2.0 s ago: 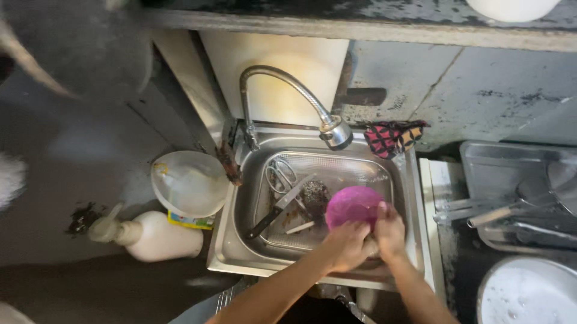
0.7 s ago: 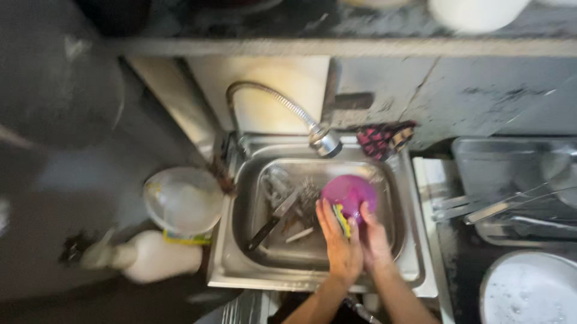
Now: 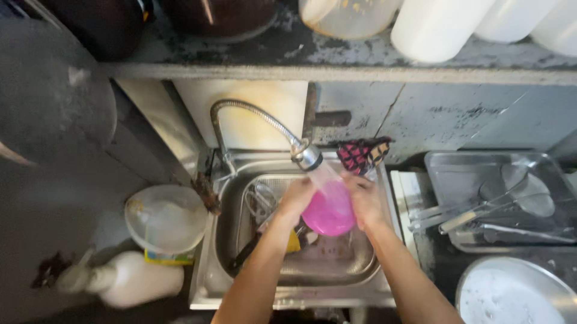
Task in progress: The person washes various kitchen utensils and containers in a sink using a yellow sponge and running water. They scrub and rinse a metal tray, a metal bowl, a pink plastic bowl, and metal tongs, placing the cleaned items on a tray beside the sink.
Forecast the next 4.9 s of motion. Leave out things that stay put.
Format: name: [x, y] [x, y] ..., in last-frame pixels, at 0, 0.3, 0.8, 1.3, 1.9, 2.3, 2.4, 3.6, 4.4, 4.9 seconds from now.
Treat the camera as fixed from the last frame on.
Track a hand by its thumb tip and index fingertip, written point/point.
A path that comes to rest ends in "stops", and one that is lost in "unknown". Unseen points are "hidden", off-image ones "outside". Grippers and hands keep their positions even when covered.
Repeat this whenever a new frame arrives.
pink plastic bowl: [329, 210] [340, 202] [339, 210] [314, 209] [339, 217] [314, 216] [329, 218] [482, 192] [477, 190] [477, 190]
black-handled kitchen knife: [252, 243] [252, 243] [252, 243] [252, 243] [252, 243] [252, 243] [252, 243] [316, 191] [334, 233] [402, 156]
left hand: [321, 177]/[322, 179] [347, 178]/[341, 179] [355, 228]/[355, 226] [313, 161]/[290, 143] [355, 249]/[352, 233] [318, 186]/[321, 186] [334, 183]/[333, 183] [309, 196]/[306, 202] [307, 199]/[313, 198] [325, 237]/[326, 233]
right hand: [343, 169]/[340, 177] [356, 174]/[365, 170] [362, 196]/[347, 194] [311, 199]/[311, 180] [354, 191]/[342, 195] [330, 196]/[330, 180] [345, 202]/[354, 190] [502, 194]/[494, 190] [348, 268]/[347, 266] [406, 164]/[406, 154]

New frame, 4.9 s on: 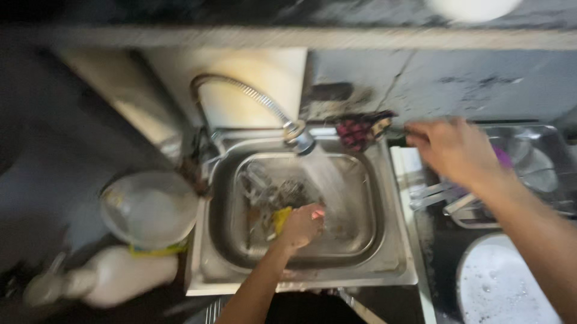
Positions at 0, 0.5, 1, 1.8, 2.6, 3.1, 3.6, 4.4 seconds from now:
yellow and green sponge: [282, 219] [293, 221] [310, 206] [327, 213] [510, 322] [372, 252] [274, 203] [289, 200]
black-handled kitchen knife: [406, 131] [343, 98] [338, 109] stops
white plastic spoon: [299, 227] [299, 227] [324, 197] [355, 208] [372, 221] [291, 193] [278, 214] [286, 192]
left hand: [321, 217]/[321, 212] [287, 228]/[288, 218] [318, 208]/[316, 207] [320, 231]/[328, 213] [497, 321]/[490, 310] [309, 202]/[311, 195] [273, 193]/[274, 197] [277, 196]/[294, 197]
right hand: [411, 141]/[410, 129] [345, 101]/[358, 78] [322, 199]/[316, 197] [345, 210]/[326, 211] [347, 216]/[341, 204] [303, 215]/[294, 207] [278, 212]/[279, 226] [294, 212]/[290, 227]

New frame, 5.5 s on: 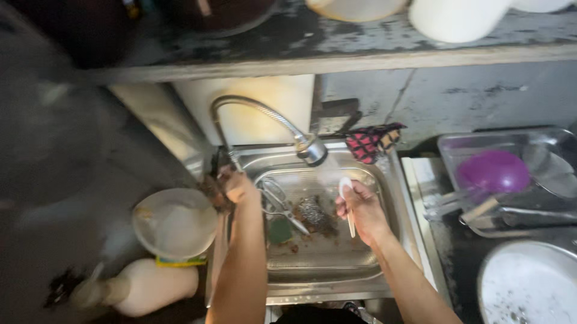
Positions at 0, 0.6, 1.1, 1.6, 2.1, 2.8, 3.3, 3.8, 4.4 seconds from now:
yellow and green sponge: [279, 230] [279, 230] [279, 230] [279, 230] [279, 230] [279, 222] [298, 180] [331, 189] [336, 213]
white plastic spoon: [348, 205] [343, 208] [365, 189] hidden hidden hidden hidden hidden hidden
metal scissors: [280, 206] [280, 206] [280, 206] [280, 206] [251, 202] [334, 236] [319, 241] [329, 232] [343, 217]
left hand: [241, 159]/[228, 161] [347, 183]/[353, 179] [319, 206]/[312, 192] [319, 224]/[320, 214] [268, 221]/[271, 214] [286, 227]/[285, 212] [309, 181]/[310, 183] [331, 182]/[334, 185] [336, 200]/[340, 200]
right hand: [343, 191]/[338, 190] [344, 210]/[335, 209] [364, 196]/[360, 193] [504, 194]/[490, 194] [338, 235]/[345, 229] [333, 233]/[328, 218] [316, 240]/[310, 233] [318, 223]/[317, 224] [349, 189]/[344, 197]

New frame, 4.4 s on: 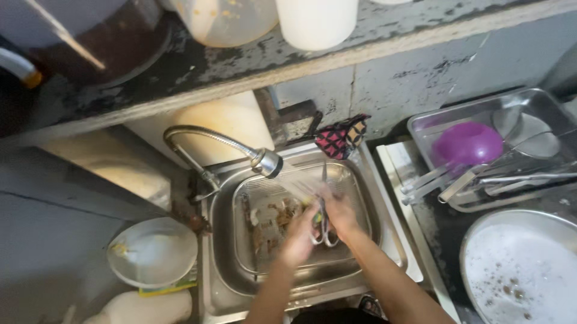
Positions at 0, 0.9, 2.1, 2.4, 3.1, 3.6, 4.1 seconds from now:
yellow and green sponge: [315, 212] hidden [321, 239] [286, 225] [300, 210] [305, 223] hidden
metal scissors: [324, 214] [299, 218] [323, 229] [314, 227] [325, 216] [326, 216] [320, 240]
left hand: [314, 199]/[320, 199] [307, 215]/[312, 211] [311, 236]/[318, 219] [284, 225]/[287, 219] [302, 233]/[298, 211] [307, 224]/[299, 213] [321, 189]/[321, 197]
right hand: [324, 186]/[323, 195] [298, 195]/[286, 208] [319, 198]/[316, 196] [311, 199]/[304, 205] [318, 201]/[314, 195] [320, 198]/[319, 194] [299, 221]/[299, 212]

